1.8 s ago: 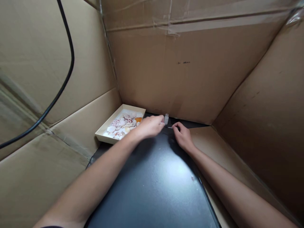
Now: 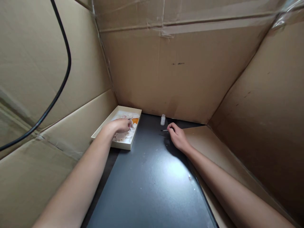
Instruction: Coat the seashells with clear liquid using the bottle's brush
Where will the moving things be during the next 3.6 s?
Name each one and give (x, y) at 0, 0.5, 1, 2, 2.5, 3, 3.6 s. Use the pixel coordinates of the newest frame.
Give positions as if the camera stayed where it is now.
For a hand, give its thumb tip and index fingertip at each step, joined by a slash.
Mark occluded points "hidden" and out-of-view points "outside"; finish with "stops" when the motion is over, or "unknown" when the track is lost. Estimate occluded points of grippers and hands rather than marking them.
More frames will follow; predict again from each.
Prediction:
bottle cap with thin brush: (166, 130) (166, 130) (166, 130) (166, 130) (166, 131) (166, 130) (170, 121)
orange seashell: (135, 120) (135, 120) (135, 120) (135, 120) (135, 120) (132, 115) (159, 123)
right hand: (170, 128)/(168, 130) (170, 128)/(168, 130) (169, 128)/(168, 130) (169, 128)/(168, 131) (169, 128)/(167, 131) (169, 128)/(167, 131) (172, 122)/(173, 121)

